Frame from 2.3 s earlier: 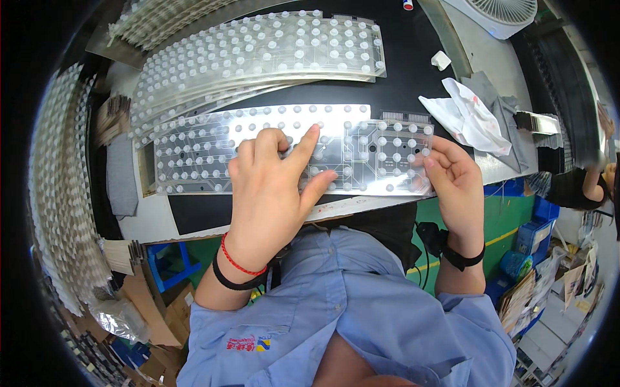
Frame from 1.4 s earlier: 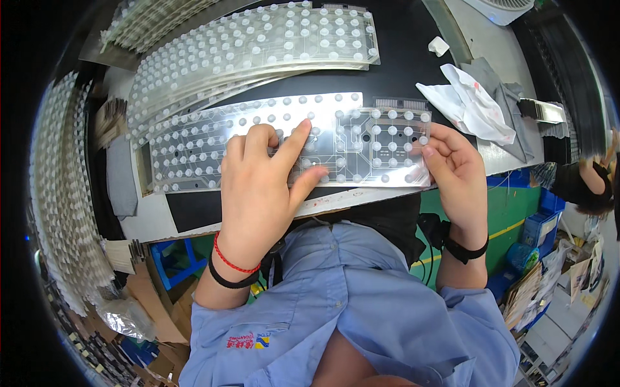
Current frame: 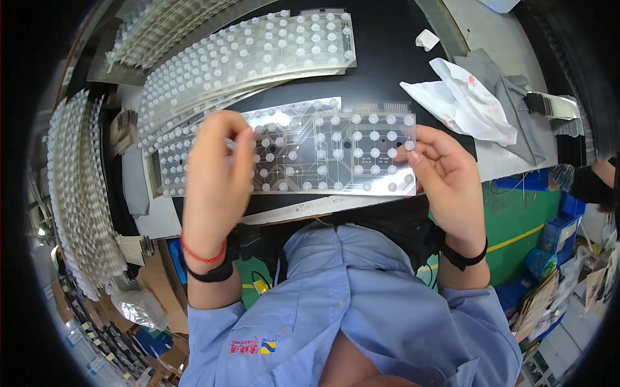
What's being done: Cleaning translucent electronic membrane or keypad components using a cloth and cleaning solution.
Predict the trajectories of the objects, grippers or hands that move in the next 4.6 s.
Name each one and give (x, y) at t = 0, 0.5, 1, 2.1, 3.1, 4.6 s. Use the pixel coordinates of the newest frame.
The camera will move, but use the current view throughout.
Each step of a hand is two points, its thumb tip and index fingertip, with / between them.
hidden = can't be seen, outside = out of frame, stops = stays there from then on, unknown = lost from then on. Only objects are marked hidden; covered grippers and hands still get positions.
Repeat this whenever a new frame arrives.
translucent keyboard membrane sheet: (283, 153) (281, 155) (290, 157) (246, 185) (254, 172) (252, 177)
small white eraser block: (427, 40) (427, 40) (427, 40) (427, 40) (384, 154) (412, 162)
left hand: (250, 140)/(248, 139) (302, 250)/(314, 227) (300, 180)/(286, 137) (315, 171)/(327, 149) (300, 197)/(308, 197) (302, 196)/(305, 192)
right hand: (413, 156)/(401, 131) (418, 154)/(407, 127) (415, 152)/(406, 127) (401, 166)/(402, 143) (388, 165)/(380, 147) (417, 168)/(407, 155)

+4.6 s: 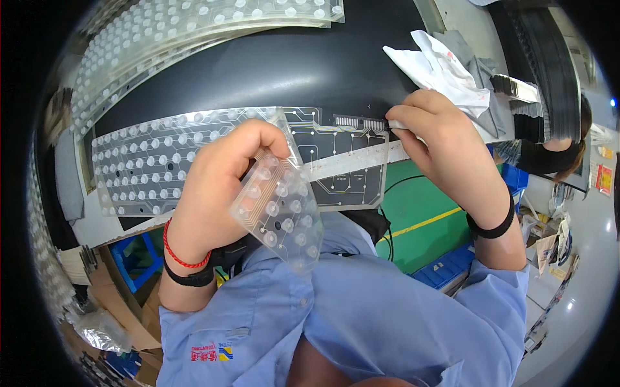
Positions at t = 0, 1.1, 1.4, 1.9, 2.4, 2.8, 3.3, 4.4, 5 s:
translucent keyboard membrane sheet: (208, 143) (204, 148) (200, 147) (210, 137) (206, 137) (200, 144) (192, 142) (243, 161) (292, 89)
small white eraser block: (397, 124) (406, 128) (366, 124) (391, 8) stops
white cloth with red stains: (438, 72) (438, 72) (438, 72) (438, 72) (413, 52) (472, 188) (480, 161) (441, 75) (441, 75)
left hand: (272, 164)/(277, 159) (281, 164)/(281, 155) (279, 167)/(279, 153) (278, 175)/(277, 159) (266, 179)/(265, 163) (272, 180)/(269, 166) (266, 178)/(262, 161) (220, 211)/(224, 173) (104, 190)/(85, 160)
right hand: (399, 131)/(390, 117) (411, 131)/(402, 118) (377, 129)/(362, 113) (399, 2)/outside (443, 59)/(425, 34) (498, 194)/(484, 185) (503, 170)/(492, 160) (372, 180)/(364, 178) (453, 116)/(449, 102)

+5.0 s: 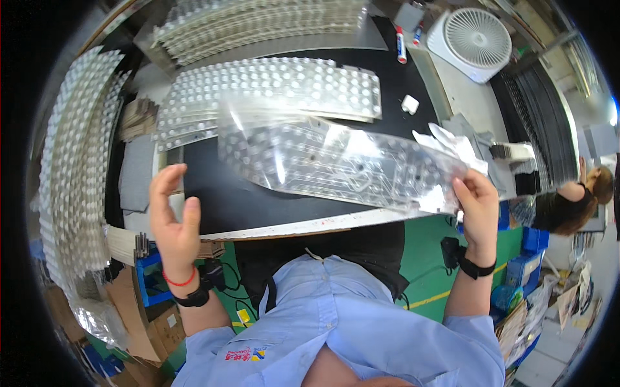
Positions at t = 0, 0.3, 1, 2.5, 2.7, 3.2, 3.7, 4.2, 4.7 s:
translucent keyboard membrane sheet: (339, 163) (334, 158) outside outside (256, 3) (256, 3) (256, 3) hidden hidden
translucent keyboard membrane sheet: (276, 85) (276, 85) (276, 85) (276, 85) (276, 85) (276, 90) (288, 84) (251, 178) (248, 186)
left hand: (191, 196)/(178, 168) (191, 205)/(183, 188) (193, 215)/(182, 210) (197, 209)/(192, 203) (198, 210)/(192, 204) (195, 209)/(191, 202) (188, 207)/(184, 199) (301, 195)/(327, 148) (307, 192)/(310, 179)
right hand: (455, 183)/(452, 172) (484, 154)/(480, 143) outside (263, 7)/outside (260, 9)/outside (374, 84)/(388, 79) (395, 97)/(385, 97) (371, 194)/(368, 189) (413, 160)/(409, 143)

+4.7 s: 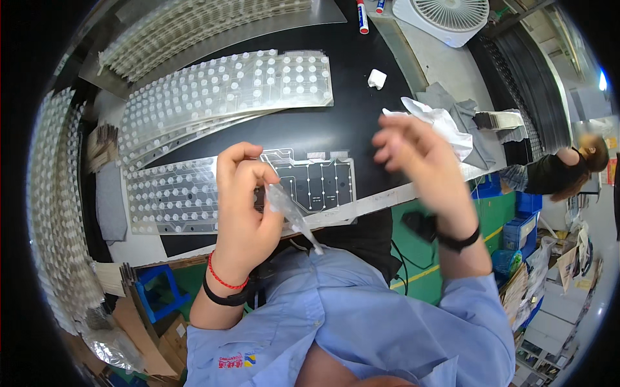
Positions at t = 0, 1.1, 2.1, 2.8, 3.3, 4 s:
translucent keyboard membrane sheet: (218, 192) (226, 203) (229, 200) (229, 200) (225, 198) (214, 196)
small white eraser block: (377, 79) (333, 178) (322, 176) (383, 135) (373, 80) (373, 80)
white cloth with red stains: (438, 124) (438, 124) (438, 124) (438, 124) (414, 124) (438, 184)
left hand: (271, 195)/(272, 181) (277, 215)/(274, 199) (282, 212)/(278, 196) (280, 209)/(277, 195) (277, 213)/(275, 201) (277, 211)/(270, 198)
right hand: (386, 144)/(381, 123) (348, 186)/(335, 174) (342, 186)/(339, 178) (394, 141)/(382, 122) (420, 143)/(415, 127) (463, 189)/(452, 179)

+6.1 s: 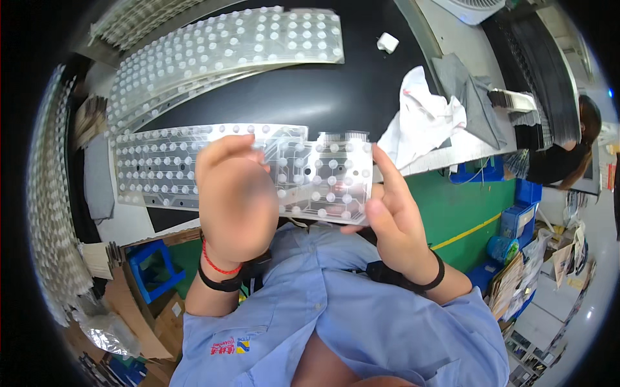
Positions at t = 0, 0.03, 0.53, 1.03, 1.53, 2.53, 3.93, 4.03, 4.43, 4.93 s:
translucent keyboard membrane sheet: (266, 163) (263, 161) (225, 62) outside outside outside hidden hidden hidden hidden
translucent keyboard membrane sheet: (228, 46) (228, 46) (228, 46) (228, 46) (228, 46) (238, 52) (255, 176) (255, 176) (235, 178) (241, 173)
left hand: (259, 192)/(253, 158) (254, 195)/(251, 171) (235, 231)/(220, 246) (241, 224)/(222, 232) (236, 222)/(224, 225) (216, 204)/(215, 208) (291, 222)/(296, 185) (290, 205)/(296, 168) (314, 156)/(344, 122) (313, 155)/(346, 120)
right hand: (360, 200)/(370, 150) (356, 199)/(368, 149) outside outside (322, 0)/outside (328, 22)/(345, 2) (393, 153)/(400, 111) (389, 155)/(397, 112) (385, 158)/(394, 113) (381, 155)/(391, 109)

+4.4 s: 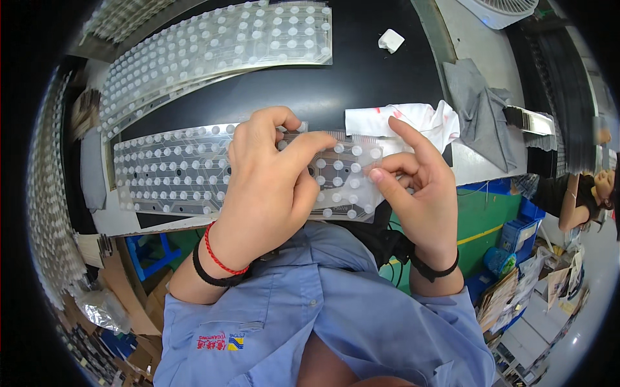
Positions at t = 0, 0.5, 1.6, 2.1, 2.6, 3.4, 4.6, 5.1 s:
translucent keyboard membrane sheet: (228, 169) (226, 169) (203, 170) (202, 168) (191, 170) (199, 169) (193, 173) (191, 172)
small white eraser block: (390, 41) (390, 41) (390, 41) (390, 41) (390, 41) (390, 41) (298, 167) (335, 171)
white cloth with red stains: (417, 121) (417, 121) (417, 121) (426, 115) (429, 135) stops
left hand: (291, 170)/(325, 136) (289, 169)/(326, 134) (256, 182)/(261, 165) (249, 182)/(258, 163) (249, 169)/(256, 158) (254, 186)/(261, 170) (256, 201)/(256, 179) (254, 203)/(255, 179)
right hand: (372, 176)/(388, 125) (365, 176)/(385, 121) (350, 203)/(371, 153) (394, 161)/(413, 124) (331, 204)/(365, 164) (389, 44)/(393, 26) (311, 177)/(300, 161) (343, 173)/(337, 161)

